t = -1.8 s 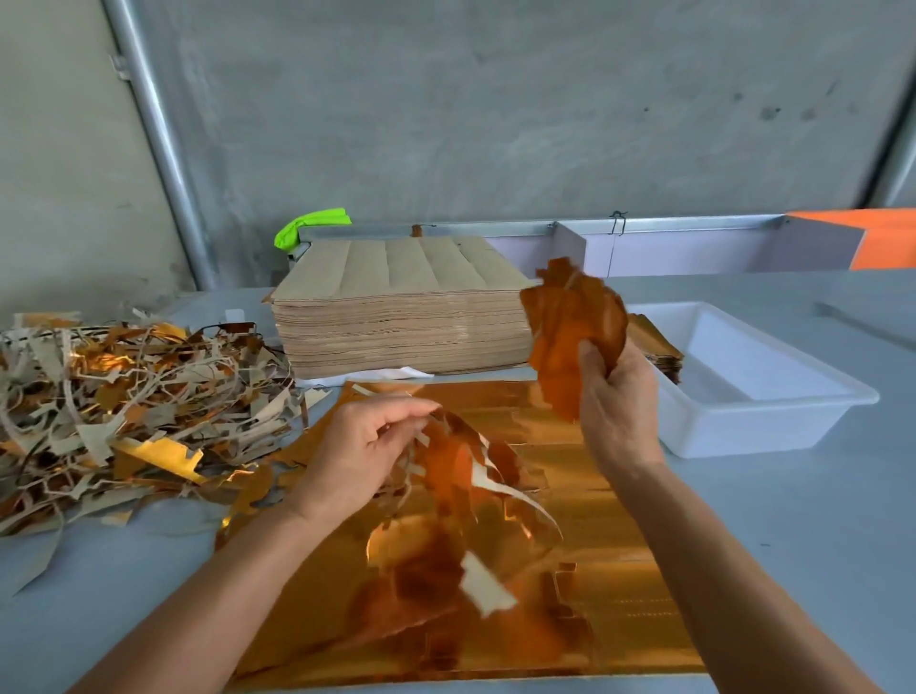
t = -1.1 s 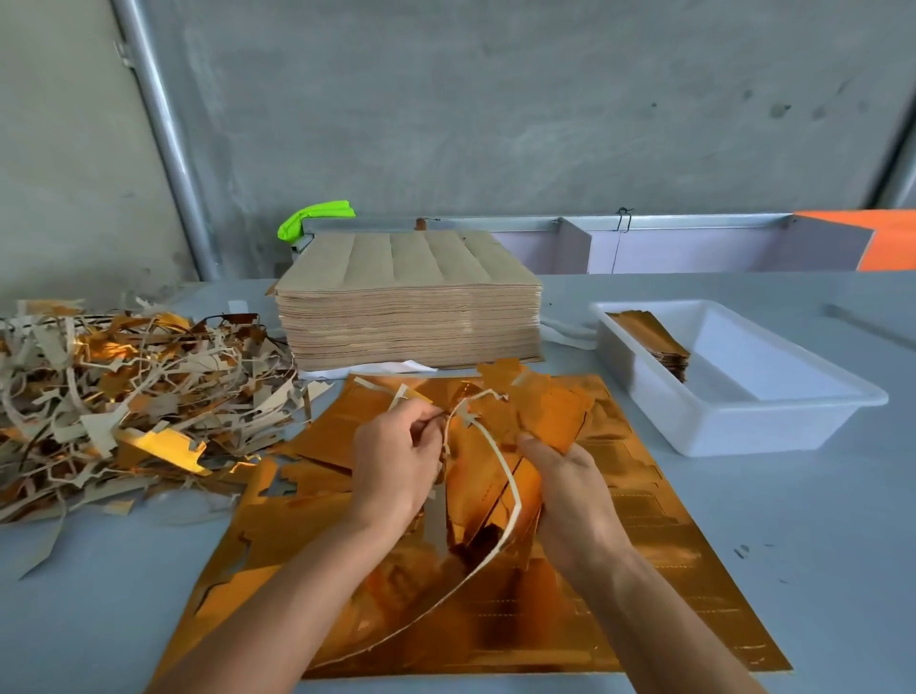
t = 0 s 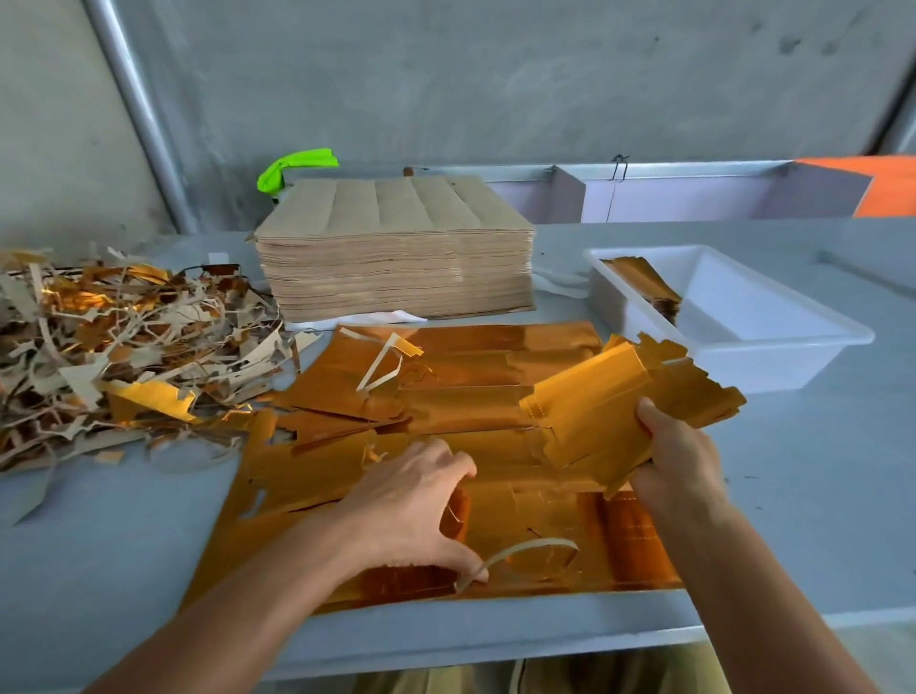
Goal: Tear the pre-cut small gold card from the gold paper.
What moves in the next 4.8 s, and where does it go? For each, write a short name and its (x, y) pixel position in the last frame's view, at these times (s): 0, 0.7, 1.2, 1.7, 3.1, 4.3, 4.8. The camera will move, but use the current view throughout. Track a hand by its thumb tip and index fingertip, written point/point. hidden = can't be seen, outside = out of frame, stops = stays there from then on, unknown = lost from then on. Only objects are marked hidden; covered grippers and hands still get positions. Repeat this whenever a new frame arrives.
stack of small gold cards: (627, 403) (595, 381) (574, 370) (576, 392) (581, 419) (743, 377) (636, 338)
torn pre-cut gold paper sheet: (379, 486) (439, 479) (450, 463) (455, 469) (433, 476) (347, 461) (412, 449)
left hand: (490, 570)/(480, 476) (469, 416)/(471, 413) (496, 387)/(484, 388) (510, 389)/(502, 396) (514, 400)/(520, 401) (353, 344)/(364, 362) (516, 330)/(519, 331)
right hand: (641, 393)/(650, 394) (576, 384)/(558, 377) (565, 367)/(530, 384) (564, 374)/(511, 387) (534, 433)/(539, 422) (711, 372)/(712, 386) (608, 350)/(620, 341)

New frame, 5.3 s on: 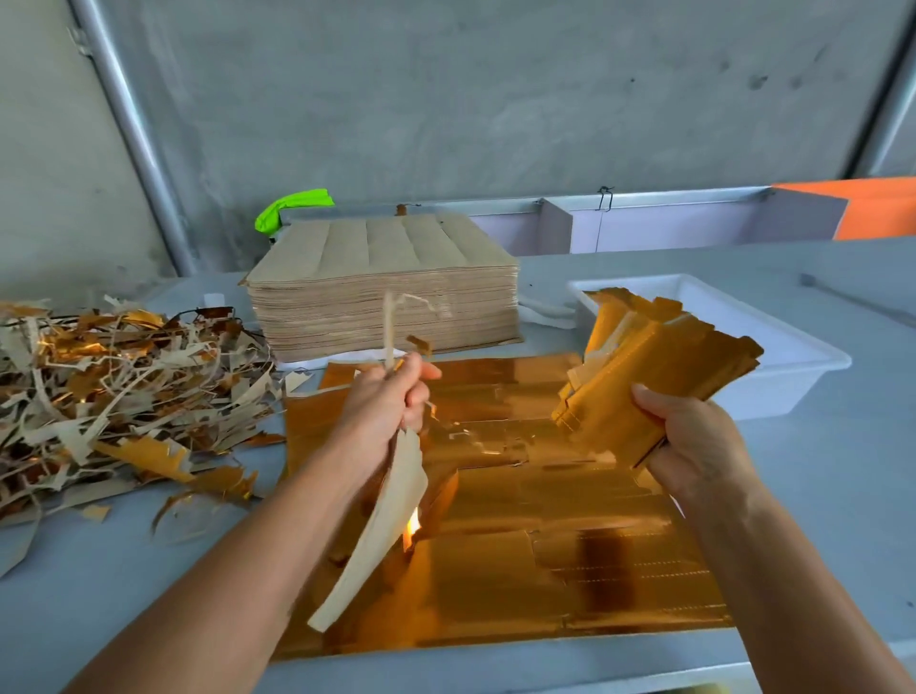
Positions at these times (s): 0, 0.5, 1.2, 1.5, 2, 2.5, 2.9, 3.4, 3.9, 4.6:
stack of small gold cards: (651, 372) (533, 445) (565, 477) (584, 461) (609, 438) (641, 442) (594, 467) (602, 466) (603, 447) (579, 460)
torn pre-cut gold paper sheet: (386, 486) (419, 487) (413, 490) (414, 476) (404, 476) (375, 448) (403, 449) (416, 451) (414, 418) (377, 443)
left hand: (422, 355)/(443, 378) (449, 358)/(478, 379) (403, 342)/(425, 363) (474, 498)/(450, 476) (436, 526)/(418, 479) (292, 403)/(310, 412) (491, 475)/(447, 473) (492, 479)/(469, 453) (431, 407)/(427, 403) (319, 408)/(336, 419)
right hand: (630, 376)/(646, 359) (495, 455)/(473, 446) (523, 471)/(522, 466) (557, 437)/(555, 432) (558, 442)/(562, 425) (599, 447)/(617, 427) (565, 474)/(576, 462) (561, 469)/(581, 457) (575, 452)/(579, 430) (563, 451)/(563, 441)

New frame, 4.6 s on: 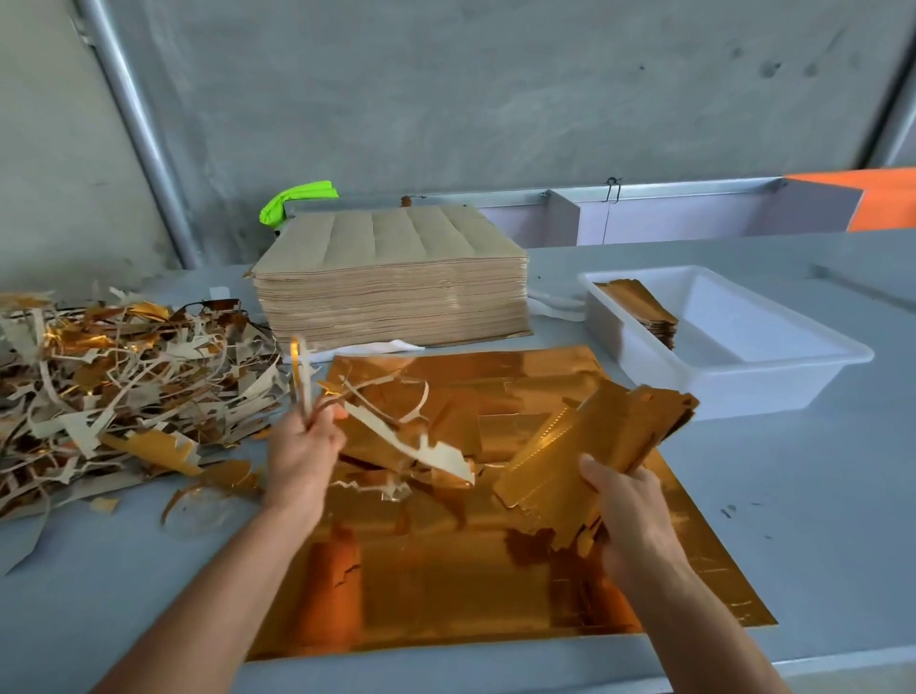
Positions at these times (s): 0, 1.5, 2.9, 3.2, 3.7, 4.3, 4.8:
stack of small gold cards: (594, 455) (554, 470) (631, 451) (616, 451) (584, 419) (626, 424) (633, 442)
torn pre-cut gold paper sheet: (386, 436) (373, 460) (417, 454) (428, 436) (447, 434) (428, 431) (430, 433)
left hand: (328, 401)/(345, 413) (431, 498)/(402, 443) (426, 493)/(432, 439) (440, 442)/(435, 444) (536, 465)/(529, 468) (424, 444)/(421, 462) (440, 465)/(390, 467)
right hand: (577, 446)/(576, 436) (534, 458)/(534, 451) (616, 440)/(621, 438) (600, 441)/(597, 451) (537, 418)/(514, 453) (624, 405)/(624, 398) (623, 426)/(625, 423)

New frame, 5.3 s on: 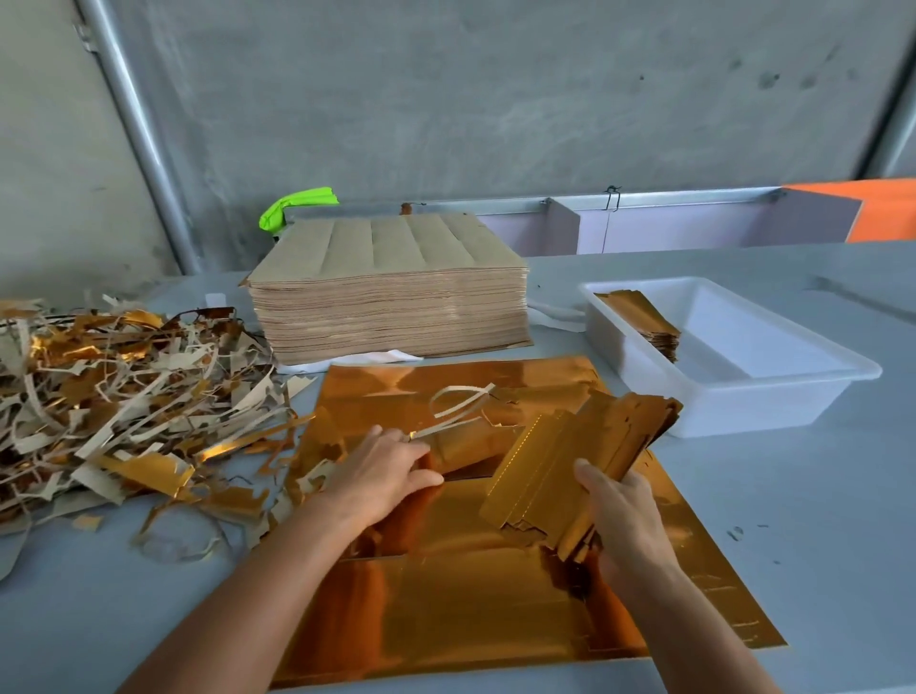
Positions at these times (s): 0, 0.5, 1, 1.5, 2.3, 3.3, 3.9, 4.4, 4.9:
stack of small gold cards: (580, 469) (549, 434) (566, 440) (579, 459) (590, 468) (467, 429) (403, 424) (454, 446) (469, 447)
torn pre-cut gold paper sheet: (437, 444) (467, 421) (450, 420) (371, 415) (377, 533) (100, 242) (65, 344) hidden hidden
left hand: (442, 472)/(429, 451) (483, 450)/(483, 451) (468, 489)/(456, 461) (319, 388)/(334, 406) (407, 574)/(411, 484) (61, 230)/(75, 222) (88, 332)/(121, 327) (250, 391)/(241, 370) (248, 423)/(255, 428)
right hand: (572, 450)/(572, 440) (527, 437)/(503, 444) (566, 430)/(560, 429) (580, 449)/(578, 474) (586, 451)/(582, 441) (463, 416)/(457, 417) (400, 413)/(395, 408) (447, 436)/(449, 418) (465, 435)/(468, 417)

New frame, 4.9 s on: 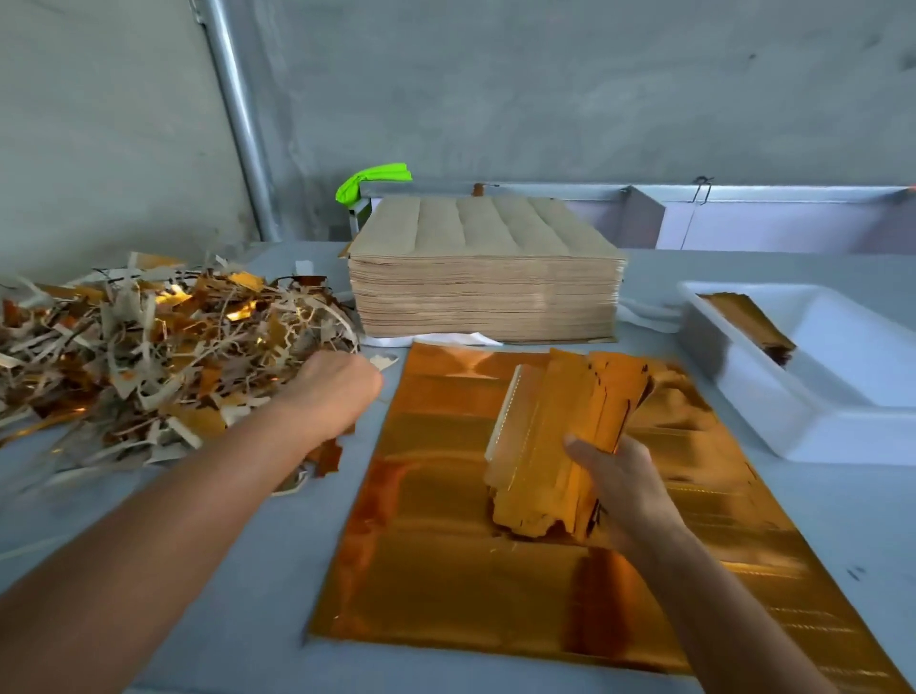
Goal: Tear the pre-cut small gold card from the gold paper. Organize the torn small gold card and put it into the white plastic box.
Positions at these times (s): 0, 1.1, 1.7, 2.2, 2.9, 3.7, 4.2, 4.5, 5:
stack of small gold cards: (565, 441) (576, 433) (572, 443) (548, 452) (546, 500) (540, 479) (540, 480) (531, 481) (525, 473)
left hand: (349, 390)/(354, 395) (568, 417)/(549, 413) (577, 475)/(551, 442) (567, 487)/(544, 456) (587, 519)/(582, 469) (524, 482)/(516, 435) (517, 487)/(513, 440) (507, 492)/(502, 450) (493, 473)/(486, 448)
right hand: (565, 429)/(565, 410) (575, 424)/(582, 407) (566, 461)/(554, 440) (568, 461)/(553, 415) (534, 438)/(532, 380) (641, 429)/(593, 431) (639, 425)/(579, 431) (636, 430)/(587, 433) (598, 495)/(574, 449)

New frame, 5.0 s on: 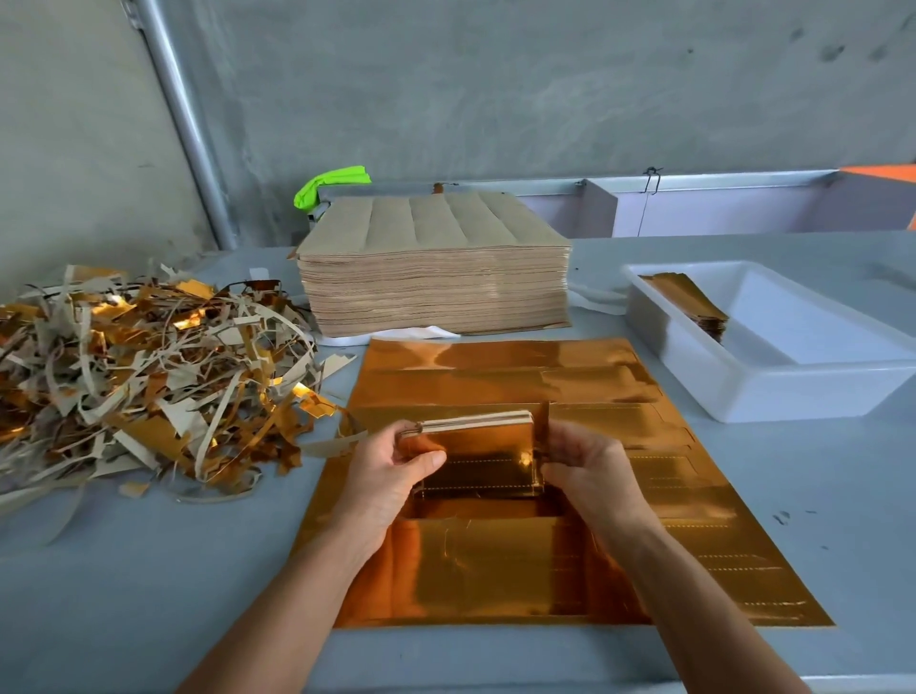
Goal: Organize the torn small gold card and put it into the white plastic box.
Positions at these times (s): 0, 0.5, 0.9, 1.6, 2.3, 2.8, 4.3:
stack of small gold cards: (475, 452) (492, 417) (501, 417) (501, 413) (501, 400) (576, 344) (679, 290)
left hand: (445, 456)/(438, 432) (450, 421)/(457, 411) (466, 429)/(475, 408) (477, 432)/(478, 431) (471, 416)/(481, 418) (551, 354)/(556, 352) (710, 308)/(683, 325)
right hand: (544, 467)/(518, 424) (510, 433)/(504, 422) (516, 422)/(507, 408) (523, 422)/(514, 423) (531, 412)/(515, 412) (593, 353)/(595, 333) (702, 304)/(707, 298)

